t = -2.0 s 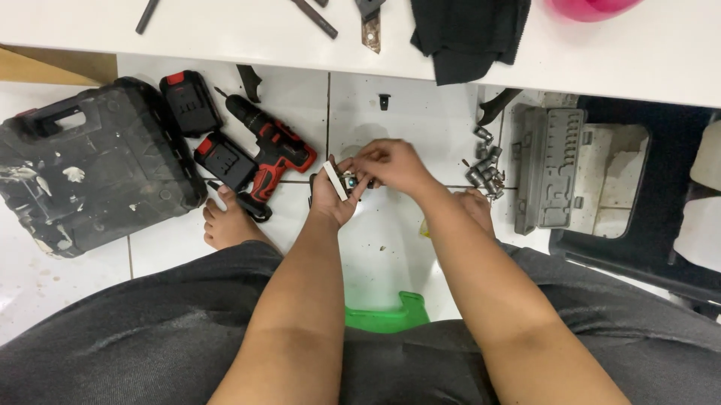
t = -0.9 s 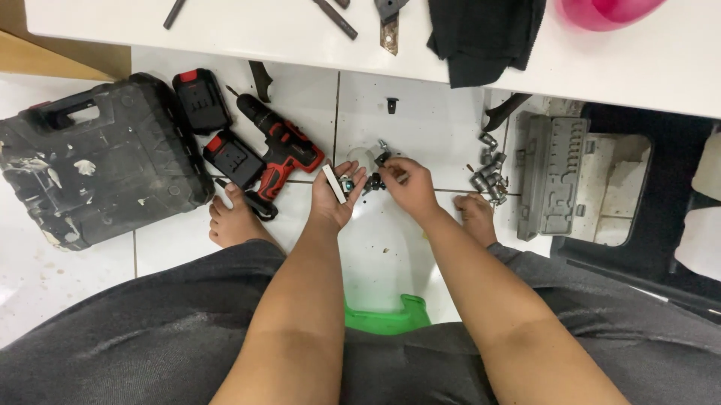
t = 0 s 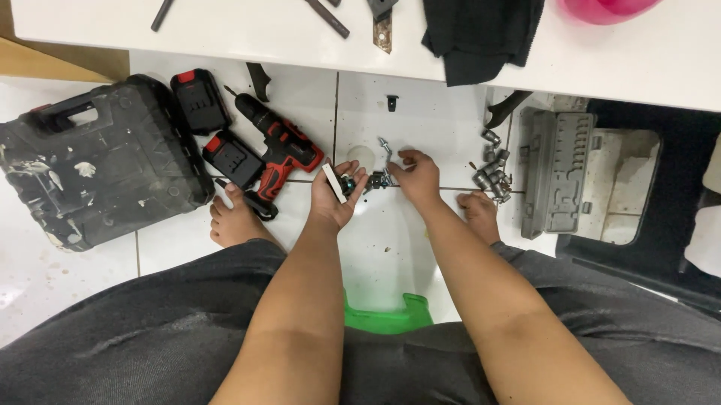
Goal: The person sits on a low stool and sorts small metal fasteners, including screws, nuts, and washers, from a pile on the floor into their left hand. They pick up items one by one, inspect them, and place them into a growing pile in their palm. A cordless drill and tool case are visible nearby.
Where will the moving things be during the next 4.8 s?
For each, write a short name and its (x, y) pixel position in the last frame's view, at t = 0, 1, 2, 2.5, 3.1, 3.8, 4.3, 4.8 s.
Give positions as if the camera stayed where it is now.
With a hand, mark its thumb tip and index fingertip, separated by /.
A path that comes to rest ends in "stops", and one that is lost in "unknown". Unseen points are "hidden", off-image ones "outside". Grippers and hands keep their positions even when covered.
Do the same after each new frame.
thick white grinding wheel: (333, 182) (344, 180) (326, 185) (330, 182) (324, 184) (310, 186) (307, 186) (314, 181)
handful of small metal fasteners: (348, 185) (358, 181) (339, 185) (344, 184) (339, 186) (324, 186) (321, 186) (326, 182)
left hand: (331, 159)/(349, 165) (340, 156)/(358, 162) (322, 166)/(338, 168) (329, 165)/(344, 164) (324, 165)/(337, 167) (304, 163)/(323, 164) (304, 165)/(320, 163) (307, 160)/(325, 159)
right hand: (388, 164)/(401, 155) (384, 156)/(386, 153) (382, 176)/(378, 164) (368, 161)/(364, 154) (372, 185)/(372, 172) (362, 199)/(359, 193) (347, 187)/(347, 183) (332, 178)/(325, 174)

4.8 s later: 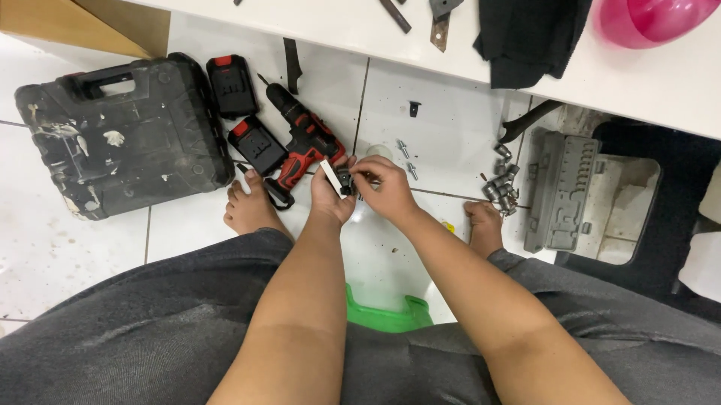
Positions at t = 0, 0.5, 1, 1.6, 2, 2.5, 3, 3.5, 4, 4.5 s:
thick white grinding wheel: (332, 178) (327, 177) (317, 179) (325, 178) (328, 178) (328, 179) (320, 180) (319, 181) (330, 177) (322, 178)
short black bit adapter: (361, 192) (361, 192) (361, 192) (361, 192) (361, 192) (361, 192) (361, 192) (368, 176) hidden hidden
left hand: (328, 157)/(346, 157) (324, 156)/(341, 159) (312, 157)/(330, 160) (320, 156)/(339, 159) (325, 156)/(342, 160) (326, 159)/(341, 160) (316, 160)/(334, 163) (315, 161)/(333, 162) (326, 155)/(343, 159) (318, 156)/(336, 162)
right hand: (357, 175)/(351, 170) (387, 172)/(391, 161) (381, 181)/(382, 176) (350, 178)/(349, 173) (352, 180)/(355, 174) (364, 162)/(366, 159) (388, 182)/(394, 174) (367, 181)/(366, 173) (351, 173)/(350, 162) (377, 166)/(387, 146)

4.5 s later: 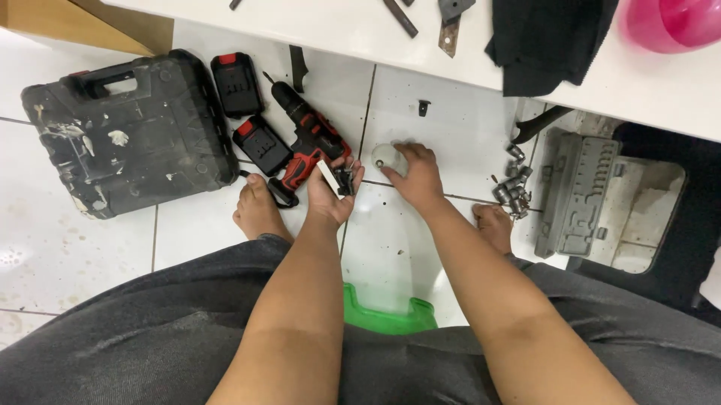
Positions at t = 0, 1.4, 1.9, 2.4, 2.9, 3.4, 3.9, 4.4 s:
thick white grinding wheel: (329, 178) (336, 173) (345, 175) (345, 177) (345, 177) (346, 174) hidden hidden
off-white disc with metal center: (389, 159) (358, 173) (362, 175) (362, 175) (361, 176) (368, 184) hidden hidden
small black flanged fitting: (424, 108) (424, 108) (424, 108) (423, 104) (414, 133) (357, 180) hidden hidden
left hand: (325, 156)/(343, 162) (333, 153)/(349, 155) (343, 150)/(361, 154) (344, 151)/(362, 157) (342, 152)/(362, 156) (347, 147)/(368, 151) (365, 145)/(385, 153) (388, 125)/(403, 133)
right hand: (385, 167)/(396, 145) (352, 181)/(359, 159) (363, 165)/(368, 150) (414, 129)/(414, 105) (408, 134)/(414, 126) (355, 188)/(349, 172) (361, 155)/(371, 139) (391, 137)/(382, 121)

